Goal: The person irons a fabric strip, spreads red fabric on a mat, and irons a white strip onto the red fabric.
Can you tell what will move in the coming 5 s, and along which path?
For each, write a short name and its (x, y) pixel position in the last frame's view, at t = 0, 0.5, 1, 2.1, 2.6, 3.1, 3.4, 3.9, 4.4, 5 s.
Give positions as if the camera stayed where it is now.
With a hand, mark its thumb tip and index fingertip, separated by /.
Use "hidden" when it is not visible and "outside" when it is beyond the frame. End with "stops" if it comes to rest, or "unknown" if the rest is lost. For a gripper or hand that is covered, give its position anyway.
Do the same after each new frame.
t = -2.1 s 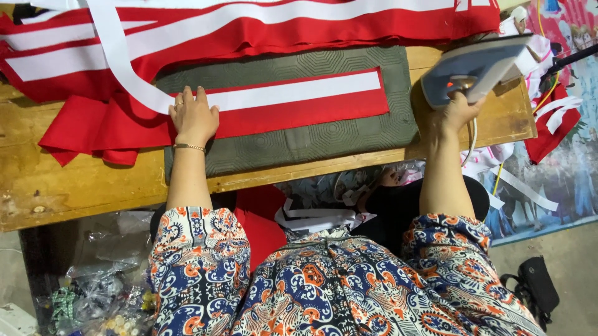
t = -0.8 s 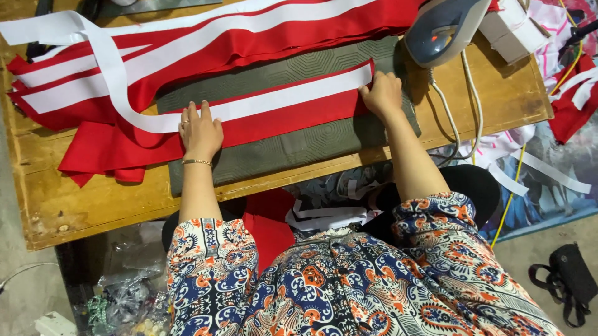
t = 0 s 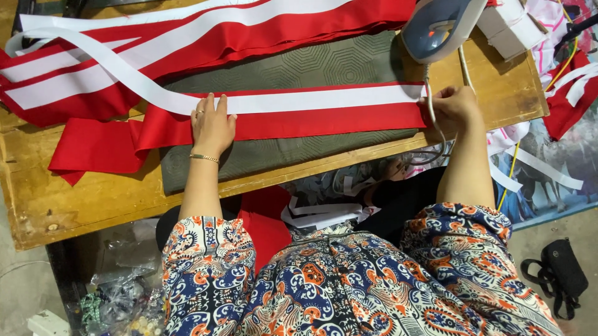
blue and white clothes iron: (442, 27) (442, 27) (442, 27) (442, 27) (442, 27) (442, 27) (442, 27) (442, 27) outside (381, 81)
long red fabric strip: (221, 127) (292, 125) (335, 126) (340, 121) (325, 117) (340, 122) (323, 114) (322, 103) stops
long narrow white strip: (221, 105) (291, 104) (329, 106) (332, 101) (322, 100) (337, 103) (321, 96) (319, 84) stops
left hand: (233, 116)/(223, 96) (231, 119)/(222, 100) (217, 125)/(207, 104) (123, 143)/(107, 148) (120, 131)/(112, 131) (157, 122)/(126, 127) (286, 110)/(274, 89) (302, 106)/(290, 86) (296, 102)/(289, 86) (248, 102)/(229, 94)
right hand: (422, 101)/(435, 101) (493, 78)/(490, 82) (471, 69)/(481, 62) (397, 96)/(392, 92) (389, 96)/(383, 87) (388, 107)/(382, 93) (359, 110)/(356, 92) (420, 39)/(438, 42) (410, 15)/(420, 0) (364, 86)/(378, 65)

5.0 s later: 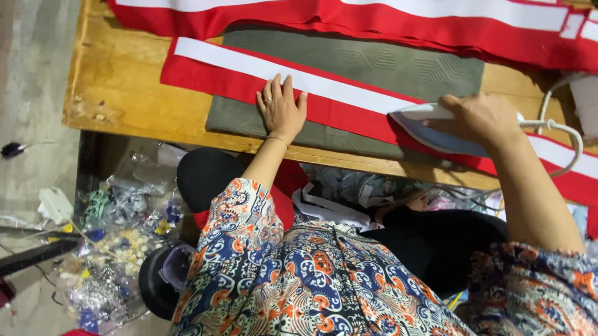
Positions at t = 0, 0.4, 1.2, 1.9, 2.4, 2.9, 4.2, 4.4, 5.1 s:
blue and white clothes iron: (448, 128) (364, 104) (432, 122) (344, 92) (303, 73) (445, 118) (359, 108) (325, 95) (464, 135)
left hand: (306, 93)/(291, 77) (295, 87)/(273, 68) (289, 92)/(276, 74) (260, 88)/(263, 80) (259, 89)/(265, 83) (266, 65)/(247, 51) (230, 64)/(232, 61) (235, 60)/(236, 58) (260, 68)/(257, 64)
right hand: (428, 125)/(451, 110) (342, 98)/(368, 82) (410, 116)/(444, 104) (320, 94)/(346, 70) (283, 66)/(308, 50) (421, 118)/(452, 103) (332, 103)/(361, 87) (298, 91)/(329, 77) (443, 138)/(476, 121)

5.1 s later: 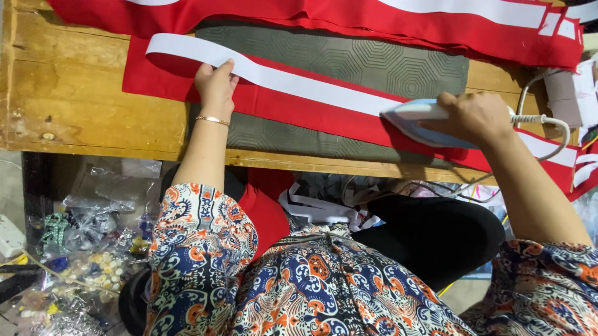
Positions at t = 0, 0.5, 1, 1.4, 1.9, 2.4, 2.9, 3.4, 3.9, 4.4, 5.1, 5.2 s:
blue and white clothes iron: (441, 122) (373, 104) (291, 90) (286, 84) (362, 104) (436, 116) (321, 91) (470, 128) (347, 99) (361, 104) (400, 117) (368, 107)
long narrow white strip: (353, 100) (350, 100) (342, 101) (339, 107) (339, 105) (344, 103) (356, 106) (371, 106) (367, 108) (371, 108) (365, 108) (364, 108)
left hand: (231, 61)/(227, 57) (228, 64)/(224, 62) (213, 68)/(208, 69) (212, 68)/(208, 68) (218, 66)/(211, 64) (222, 67)/(217, 63) (222, 66)/(218, 63) (224, 65)/(218, 66) (229, 67)/(227, 59) (230, 69)/(227, 62) stops
right hand: (421, 126)/(451, 108) (345, 104)/(376, 90) (265, 92)/(284, 64) (256, 83)/(281, 58) (331, 98)/(363, 84) (416, 119)/(446, 100) (296, 90)/(323, 68) (446, 130)/(478, 109) (316, 95)/(351, 81) (327, 98)/(358, 85) (373, 115)/(404, 99) (337, 108)/(368, 87)

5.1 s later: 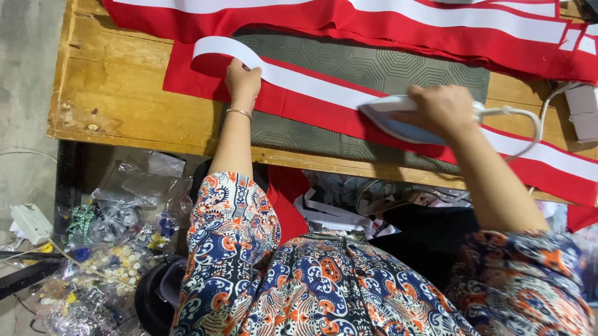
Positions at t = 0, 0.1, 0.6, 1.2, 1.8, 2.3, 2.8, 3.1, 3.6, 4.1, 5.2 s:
blue and white clothes iron: (416, 119) (385, 108) (327, 96) (470, 132) (326, 93) (482, 140) (337, 102) (311, 83) (333, 87) (473, 131) (342, 106)
long narrow white strip: (382, 106) (382, 107) (386, 110) (385, 112) (387, 111) (386, 110) (386, 112) (392, 111) (393, 114) (389, 112) (385, 114)
left hand: (255, 70)/(254, 64) (256, 71)/(254, 66) (257, 61)/(254, 61) (260, 64)/(258, 62) (258, 64)/(257, 63) (257, 63)/(254, 62) (231, 56)/(237, 64) (231, 58)/(235, 65) (240, 61)/(237, 70) (246, 62)/(244, 70) (251, 62)/(252, 61)
right hand: (389, 116)/(420, 102) (356, 107)/(386, 89) (301, 90)/(326, 75) (445, 125)/(479, 117) (302, 88)/(327, 73) (457, 133)/(492, 124) (311, 102)/(338, 82) (284, 80)/(304, 55) (305, 81)/(331, 65) (448, 132)/(480, 115) (316, 98)/(343, 82)

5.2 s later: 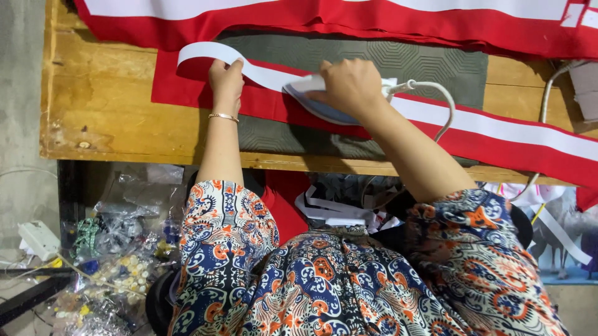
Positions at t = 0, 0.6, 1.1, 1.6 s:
blue and white clothes iron: (335, 98) (441, 112) (353, 88) (521, 52)
right hand: (307, 92)/(334, 73) (412, 107)/(447, 95) (327, 80)/(356, 66) (524, 45)/(548, 50)

